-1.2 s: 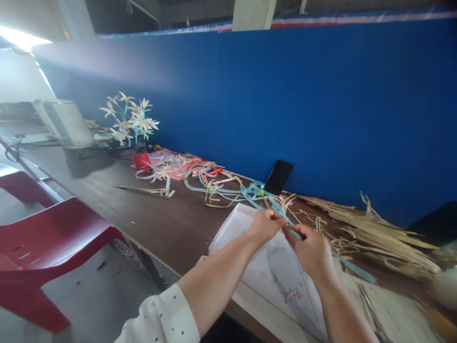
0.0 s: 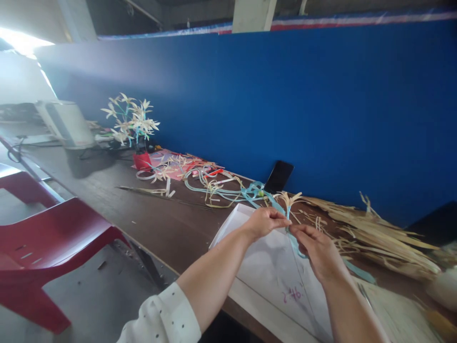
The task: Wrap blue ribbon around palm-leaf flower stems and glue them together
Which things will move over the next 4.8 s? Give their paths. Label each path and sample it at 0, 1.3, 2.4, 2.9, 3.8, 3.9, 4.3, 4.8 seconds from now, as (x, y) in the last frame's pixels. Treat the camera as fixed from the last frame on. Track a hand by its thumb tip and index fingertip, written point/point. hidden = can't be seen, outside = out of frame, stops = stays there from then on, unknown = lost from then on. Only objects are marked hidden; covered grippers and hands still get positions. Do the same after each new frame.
light blue ribbon strip: (294, 243) (295, 233) (295, 240) (296, 240) (298, 236) stops
left hand: (294, 223)/(288, 224) (288, 225)/(280, 226) (294, 224)/(288, 224) (290, 225)/(289, 226) (286, 229)/(288, 231) stops

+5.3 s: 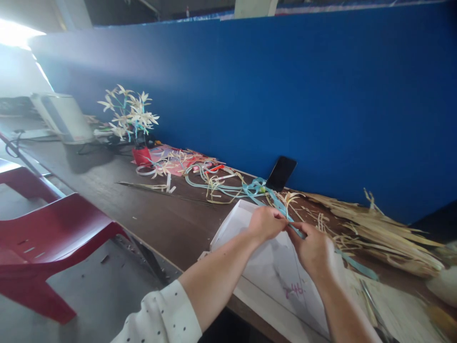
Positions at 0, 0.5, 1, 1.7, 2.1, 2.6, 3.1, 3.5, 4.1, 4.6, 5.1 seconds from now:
palm-leaf flower on thin stem: (287, 208) (288, 207) (294, 206) (291, 206) (288, 207) (287, 206) (300, 204) (303, 203) (307, 204) (308, 206) (313, 204)
light blue ribbon strip: (295, 229) (300, 230) (293, 235) (294, 236) (294, 236) (294, 229) (299, 242) (302, 243) (302, 243) (298, 237) (302, 239)
left hand: (288, 221)/(286, 226) (297, 219)/(291, 221) (298, 218)/(296, 218) (294, 219)/(289, 217) (291, 218)/(285, 219) (292, 218)/(284, 219) (299, 217)/(298, 219) (304, 222)/(303, 227) (300, 228)/(300, 231) (291, 224)/(289, 232) (298, 223)/(302, 230)
right hand: (287, 225)/(289, 225) (290, 224)/(291, 226) (292, 224)/(292, 223) (292, 223)/(292, 225) (290, 224)/(289, 224) (287, 224)/(287, 226) (298, 221)/(297, 221) (301, 218)/(300, 219) (301, 220)/(300, 221) (295, 221)/(295, 224) (304, 219)/(301, 221)

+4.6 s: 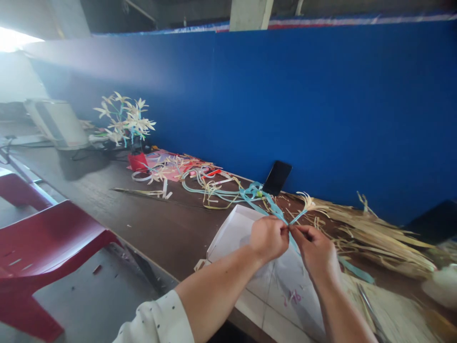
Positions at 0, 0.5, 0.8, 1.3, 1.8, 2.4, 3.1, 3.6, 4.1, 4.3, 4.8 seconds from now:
left hand: (287, 229)/(285, 237) (294, 227)/(298, 234) (295, 227)/(297, 235) (292, 229)/(293, 229) (284, 226)/(286, 230) (284, 225)/(286, 229) (286, 227)/(288, 231) (288, 228)/(288, 231) (292, 227)/(291, 231) stops

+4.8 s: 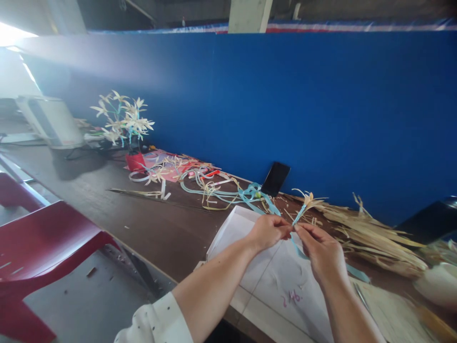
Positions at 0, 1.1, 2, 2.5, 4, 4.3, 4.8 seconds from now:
palm-leaf flower on thin stem: (303, 209) (304, 210) (306, 210) (313, 213) (287, 213) stops
light blue ribbon strip: (298, 248) (294, 243) (295, 241) (298, 245) (288, 229) stops
left hand: (295, 228)/(293, 233) (287, 228)/(286, 231) (291, 231)/(287, 233) (293, 231)/(294, 230) (293, 225)/(286, 224) (292, 223)/(285, 222) (292, 220)/(284, 220)
right hand: (296, 226)/(296, 225) (293, 225)/(293, 225) (291, 222)/(290, 224) (300, 225)/(299, 225) (287, 229)/(283, 229) stops

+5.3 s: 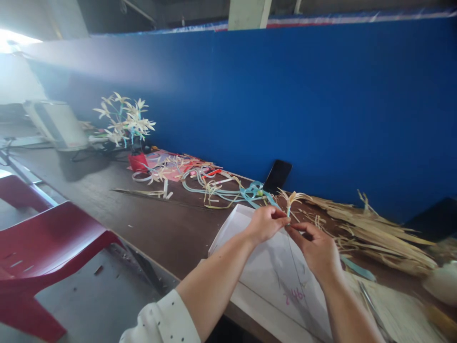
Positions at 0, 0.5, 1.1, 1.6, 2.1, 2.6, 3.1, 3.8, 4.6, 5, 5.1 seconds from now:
light blue ribbon strip: (289, 226) (291, 235) (293, 233) (289, 233) (290, 228) (290, 238) (292, 235) (290, 227) (290, 234) (294, 236) (293, 237)
right hand: (287, 227)/(290, 228) (289, 226)/(289, 229) (287, 229)/(289, 229) (282, 229)/(283, 230) (284, 227)/(287, 227) (291, 225)/(292, 224) (295, 222)/(295, 223) (288, 226)/(289, 224) (295, 222)/(300, 224) (294, 223)/(297, 218) (294, 223)/(297, 218)

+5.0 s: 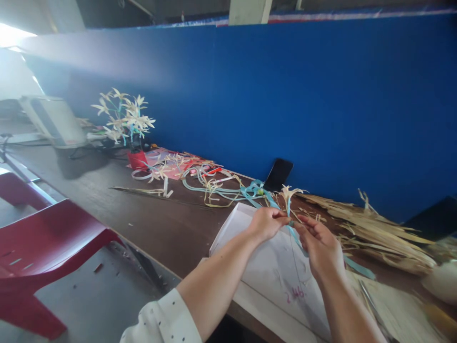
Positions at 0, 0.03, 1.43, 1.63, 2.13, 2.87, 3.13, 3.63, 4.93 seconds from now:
light blue ribbon strip: (295, 235) (295, 235) (295, 226) (291, 222) (300, 227) (300, 226) (301, 227) (294, 244) (297, 249)
left hand: (292, 219)/(289, 221) (292, 219)/(288, 221) (280, 215)/(278, 219) (279, 214)/(277, 218) (279, 214)/(277, 219) (277, 213)/(277, 219) (280, 215)/(278, 220) (285, 218)/(284, 221) (289, 223)/(286, 225)
right hand: (295, 222)/(298, 217) (295, 222)/(298, 217) (289, 227)/(297, 208) (300, 222)/(299, 211) (301, 225)/(302, 223) (311, 223)/(309, 223) (331, 220)/(324, 213) (290, 232)/(290, 212) (295, 228)/(289, 228)

